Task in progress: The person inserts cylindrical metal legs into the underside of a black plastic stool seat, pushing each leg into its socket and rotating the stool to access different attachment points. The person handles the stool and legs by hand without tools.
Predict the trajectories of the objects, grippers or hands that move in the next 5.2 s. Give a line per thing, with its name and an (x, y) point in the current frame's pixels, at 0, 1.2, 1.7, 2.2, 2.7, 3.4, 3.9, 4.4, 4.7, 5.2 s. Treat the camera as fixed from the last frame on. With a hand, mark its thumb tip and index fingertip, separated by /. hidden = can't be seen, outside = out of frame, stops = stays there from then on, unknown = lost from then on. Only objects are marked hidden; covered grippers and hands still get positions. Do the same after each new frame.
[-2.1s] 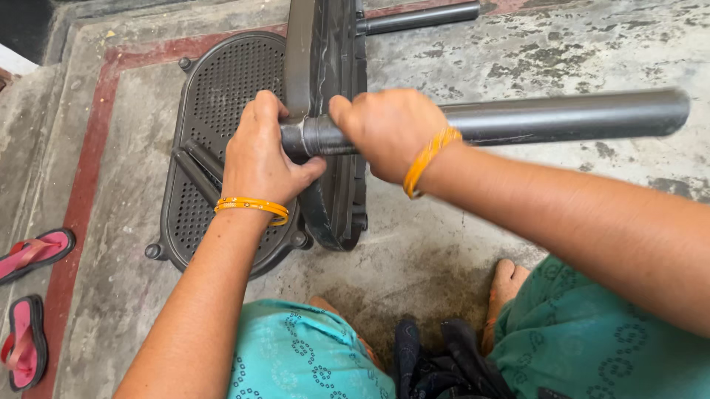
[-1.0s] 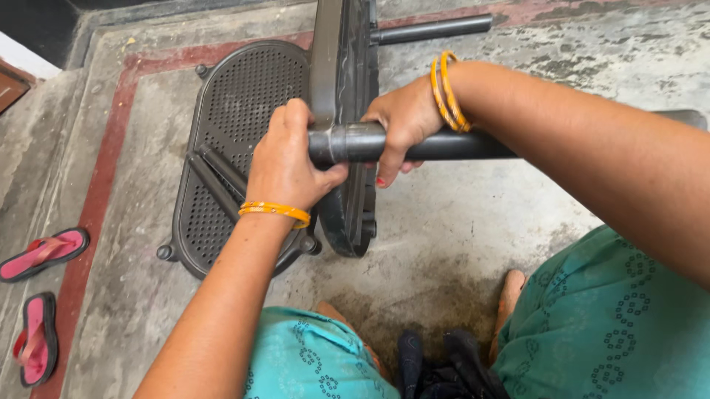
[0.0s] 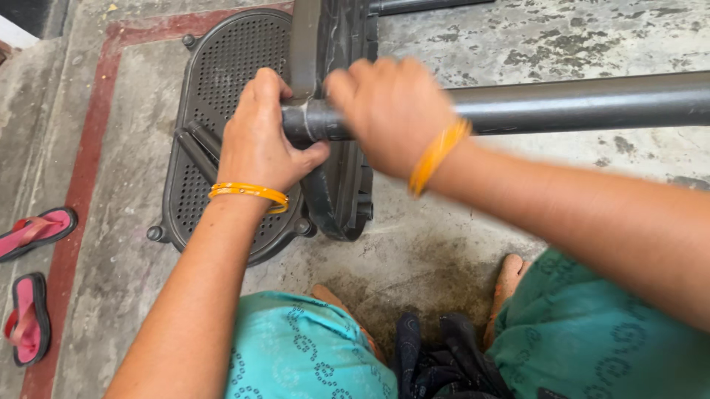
black plastic stool seat: (335, 64) (342, 45) (340, 36) (340, 38) (341, 37) (332, 42) (333, 39) (339, 44) (338, 46) (328, 51)
right hand: (357, 116)/(347, 85) (382, 108)/(385, 102) (371, 143)/(362, 98) (381, 170)/(375, 143) (381, 117)/(362, 78) (367, 128)/(353, 90) (385, 132)/(367, 106) (368, 111)/(347, 75) (370, 106)/(370, 97) (358, 144)/(336, 80)

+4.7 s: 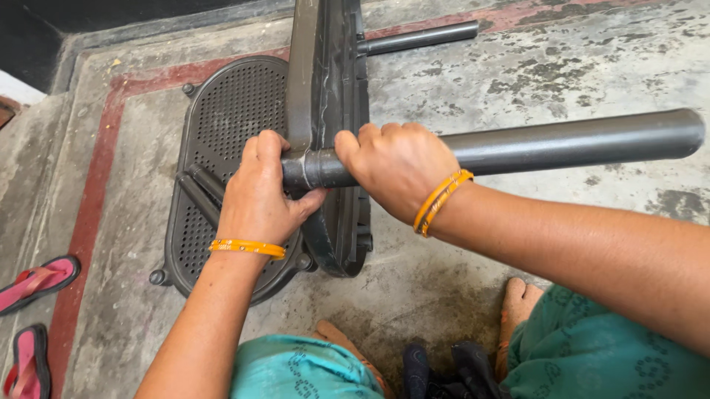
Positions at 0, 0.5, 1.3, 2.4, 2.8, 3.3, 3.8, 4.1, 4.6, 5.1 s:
long grey cylindrical leg: (506, 150) (498, 147) (510, 144) (507, 146) (506, 150) (495, 140) (508, 146) (500, 140) (500, 145) (485, 140)
left hand: (321, 194)/(282, 149) (322, 191)/(280, 147) (326, 192)/(286, 150) (326, 192)/(284, 151) (327, 191)/(288, 147) (313, 188)/(273, 146) (326, 191)/(287, 145) (327, 191)/(285, 144) (319, 190)/(281, 142) (308, 192)/(265, 148)
right hand: (363, 156)/(362, 148) (354, 191)/(330, 133) (367, 191)/(352, 163) (370, 206)/(360, 168) (367, 156)/(366, 149) (365, 196)/(347, 163) (355, 157)/(357, 152) (364, 201)/(353, 161) (371, 166)/(347, 134) (376, 166)/(356, 146)

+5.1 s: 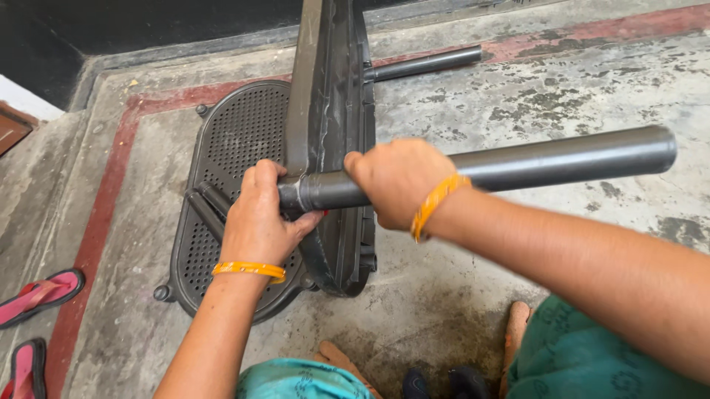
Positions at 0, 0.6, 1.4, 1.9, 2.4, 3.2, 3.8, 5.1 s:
long grey cylindrical leg: (488, 171) (508, 177) (495, 182) (509, 188) (494, 174) (503, 181) (505, 180) (497, 175)
black plastic stool seat: (331, 129) (354, 119) (347, 118) (360, 117) (354, 122) (364, 118) (358, 132) (357, 130)
left hand: (319, 215)/(281, 173) (395, 203)/(396, 133) (394, 206)/(402, 184) (428, 180)/(435, 161) (393, 225)/(398, 196) (400, 219)/(408, 193) (386, 186)/(394, 177) (390, 212)/(394, 184)
right hand: (385, 192)/(367, 172) (406, 200)/(403, 148) (458, 206)/(457, 182) (463, 193)/(460, 179) (452, 184)/(450, 167) (449, 192)/(451, 171) (445, 188)/(444, 173) (433, 191)/(430, 165)

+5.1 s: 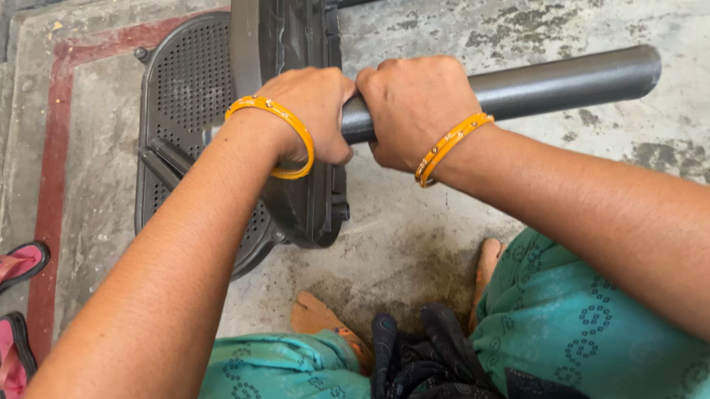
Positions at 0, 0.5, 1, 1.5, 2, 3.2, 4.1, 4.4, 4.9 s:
long grey cylindrical leg: (453, 103) (460, 106) (458, 109) (465, 110) (482, 102) (466, 110) (465, 107) (473, 110) (458, 112)
black plastic stool seat: (286, 58) (285, 51) (284, 50) (283, 53) (271, 49) (266, 55) (267, 50) (270, 58) (266, 60)
left hand: (337, 155)/(341, 123) (334, 115)/(338, 113) (334, 148)/(338, 121) (292, 170)/(237, 81) (302, 165)/(251, 79) (285, 165)/(238, 75) (301, 162)/(253, 73) (298, 164)/(250, 75) (297, 166)/(248, 75)
right hand: (383, 128)/(378, 97) (384, 122)/(383, 109) (383, 145)/(383, 115) (318, 128)/(307, 102) (345, 163)/(336, 138) (312, 130)/(295, 108) (318, 126)/(286, 87) (333, 121)/(328, 112) (306, 128)/(280, 96)

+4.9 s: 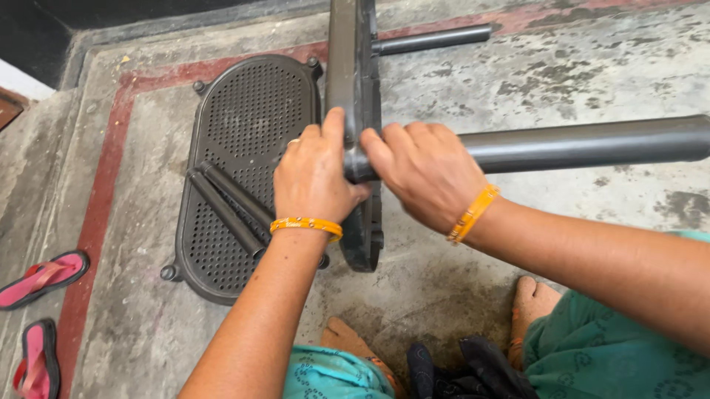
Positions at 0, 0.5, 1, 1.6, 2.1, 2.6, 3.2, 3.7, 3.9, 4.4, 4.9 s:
right hand: (389, 156)/(373, 128) (406, 186)/(397, 161) (395, 146)/(392, 137) (393, 201)/(394, 180) (397, 147)/(395, 143) (384, 189)/(388, 151) (403, 186)/(397, 163) (395, 148)/(397, 145) (404, 156)/(397, 142) (390, 189)/(381, 149) (391, 180)/(384, 149)

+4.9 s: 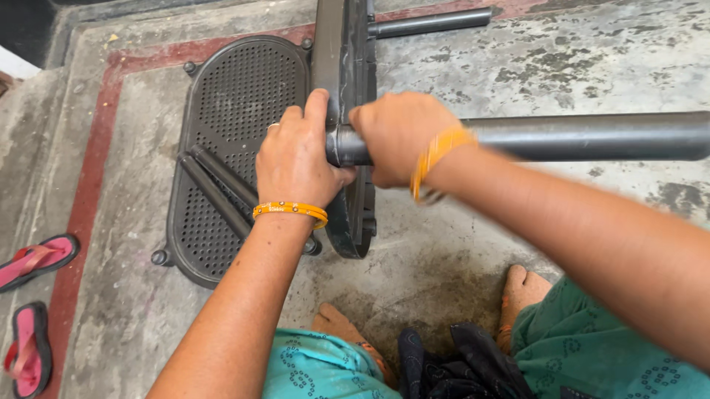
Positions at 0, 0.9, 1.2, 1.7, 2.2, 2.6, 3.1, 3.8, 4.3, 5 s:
left hand: (348, 174)/(323, 95) (348, 172)/(323, 98) (347, 172)/(321, 99) (357, 169)/(334, 99) (355, 167)/(328, 97) (353, 172)/(331, 108) (359, 168)/(333, 100) (351, 173)/(324, 104) (353, 172)/(328, 100) (364, 169)/(338, 105)
right hand: (381, 167)/(374, 135) (392, 173)/(379, 143) (382, 185)/(375, 152) (401, 166)/(387, 137) (387, 131)/(375, 115) (399, 165)/(388, 138) (384, 135)/(373, 113) (377, 191)/(377, 172) (379, 137)/(374, 127) (381, 130)/(371, 111)

